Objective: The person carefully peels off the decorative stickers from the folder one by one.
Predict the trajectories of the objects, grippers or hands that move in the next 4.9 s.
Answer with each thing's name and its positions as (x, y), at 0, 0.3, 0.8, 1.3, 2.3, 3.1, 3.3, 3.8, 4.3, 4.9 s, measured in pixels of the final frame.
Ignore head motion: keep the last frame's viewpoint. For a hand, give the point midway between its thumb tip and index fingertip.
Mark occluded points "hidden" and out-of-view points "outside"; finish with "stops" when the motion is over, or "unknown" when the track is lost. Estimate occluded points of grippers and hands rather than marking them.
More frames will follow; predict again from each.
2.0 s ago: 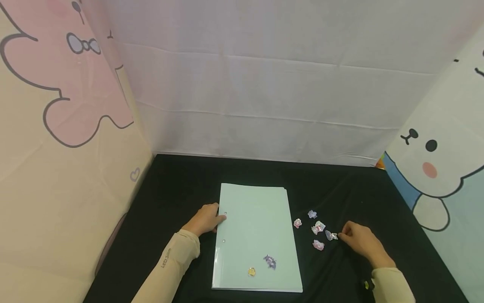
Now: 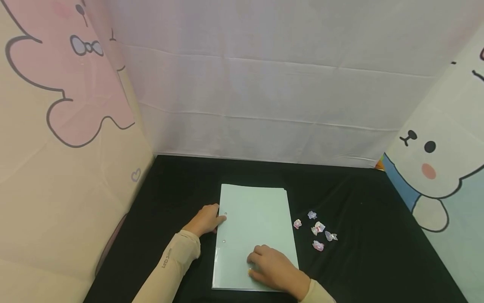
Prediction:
yellow sticker: (251, 272) (251, 271) hidden hidden (319, 258) stops
right hand: (249, 267) (250, 272) (252, 270) (280, 262) (325, 255) (294, 246) (282, 246) (268, 253) (268, 258) (266, 257)

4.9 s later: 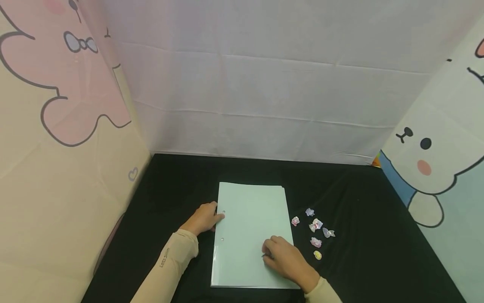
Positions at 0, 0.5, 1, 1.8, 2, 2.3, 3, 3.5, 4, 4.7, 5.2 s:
large purple cartoon sticker: (265, 256) (266, 256) (265, 256) (266, 255) (266, 255) (266, 255) (266, 255) (281, 251) (296, 248) (303, 248) (303, 248)
right hand: (265, 255) (265, 256) (266, 256) (265, 255) (265, 254) (265, 254) (265, 254) (267, 254) (297, 244) (309, 238) (290, 228)

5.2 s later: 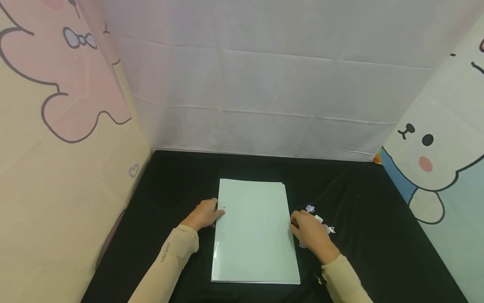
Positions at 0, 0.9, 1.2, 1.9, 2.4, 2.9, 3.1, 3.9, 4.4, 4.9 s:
mint green folder: (254, 231) (255, 230) (255, 230) (256, 223) (251, 217) (250, 213) (249, 212) (251, 211) (253, 205) (254, 200)
left hand: (221, 211) (222, 208) (222, 205) (228, 191) (227, 182) (231, 177) (233, 176) (242, 173) (238, 165) (240, 212)
right hand: (290, 225) (274, 226) (274, 226) (274, 224) (268, 217) (248, 211) (237, 211) (234, 216) (246, 204) (257, 187)

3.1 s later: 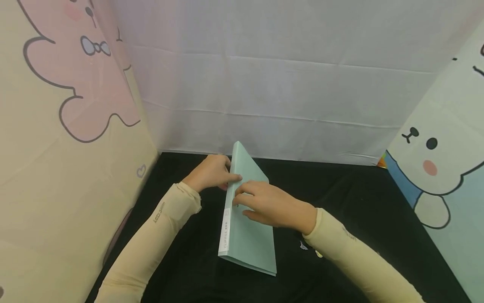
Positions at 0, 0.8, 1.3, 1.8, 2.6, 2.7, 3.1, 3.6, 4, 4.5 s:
mint green folder: (250, 210) (252, 209) (254, 203) (255, 198) (261, 189) (261, 189) (260, 190) (252, 197) (253, 206) (251, 222)
left hand: (236, 176) (244, 173) (240, 166) (242, 212) (243, 220) (240, 218) (225, 204) (212, 205) (214, 212) (214, 229)
right hand: (239, 209) (236, 214) (247, 203) (258, 186) (273, 174) (277, 175) (295, 185) (293, 201) (294, 217) (292, 230)

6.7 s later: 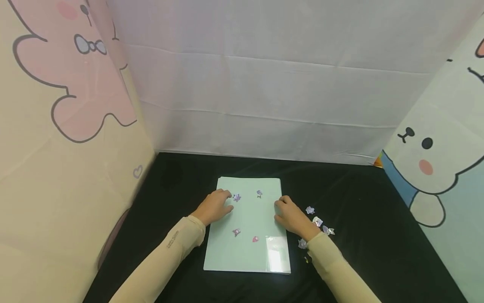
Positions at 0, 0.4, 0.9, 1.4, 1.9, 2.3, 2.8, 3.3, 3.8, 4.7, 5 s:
purple and pink cartoon sticker: (237, 198) (237, 198) (237, 197) (235, 198) (221, 199) (198, 203) stops
left hand: (231, 202) (236, 197) (237, 196) (233, 194) (217, 196) (193, 201) (184, 202) (197, 196) (226, 190) (255, 192) (256, 194)

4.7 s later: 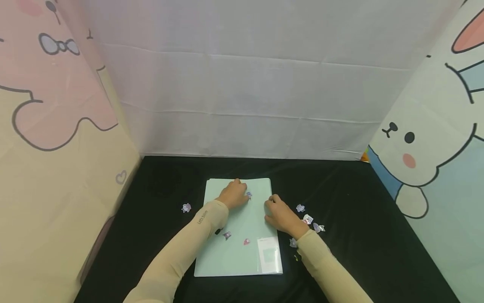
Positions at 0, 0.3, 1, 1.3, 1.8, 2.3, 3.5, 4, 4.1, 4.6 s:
lavender and white cartoon sticker: (249, 195) (249, 195) (249, 195) (250, 197) (224, 204) (193, 216) hidden (182, 220) stops
left hand: (246, 193) (248, 195) (248, 195) (247, 193) (221, 201) (190, 213) (192, 215) (227, 223) (232, 225) (250, 240)

